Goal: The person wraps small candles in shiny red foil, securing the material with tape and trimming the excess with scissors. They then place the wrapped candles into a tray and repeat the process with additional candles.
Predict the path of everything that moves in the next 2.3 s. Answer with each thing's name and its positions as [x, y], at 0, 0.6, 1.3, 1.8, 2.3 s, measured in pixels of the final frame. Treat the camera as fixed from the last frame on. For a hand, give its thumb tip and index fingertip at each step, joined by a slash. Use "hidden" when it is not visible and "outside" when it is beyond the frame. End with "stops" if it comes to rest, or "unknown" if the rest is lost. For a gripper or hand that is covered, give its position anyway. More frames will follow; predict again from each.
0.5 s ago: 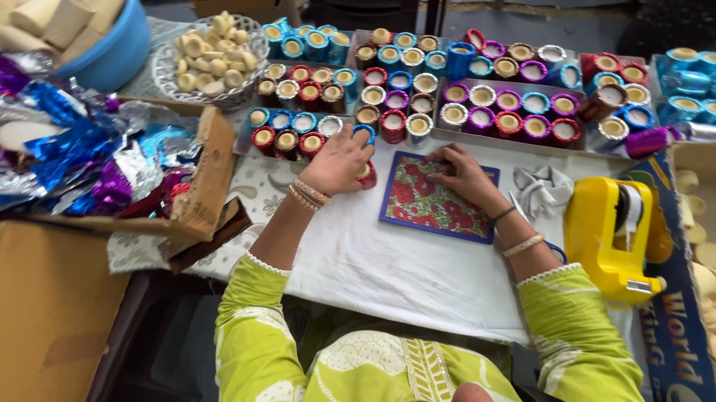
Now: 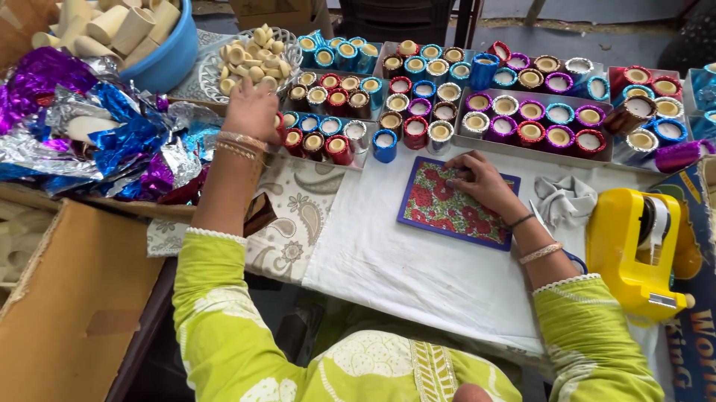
red foil-wrapped candle: [279, 126] [278, 116] [305, 98] [305, 98] [335, 88]
left hand: [275, 141]/[268, 110] [275, 133]/[263, 102] [299, 110]/[291, 81] [301, 117]/[302, 80] [333, 105]/[331, 75]

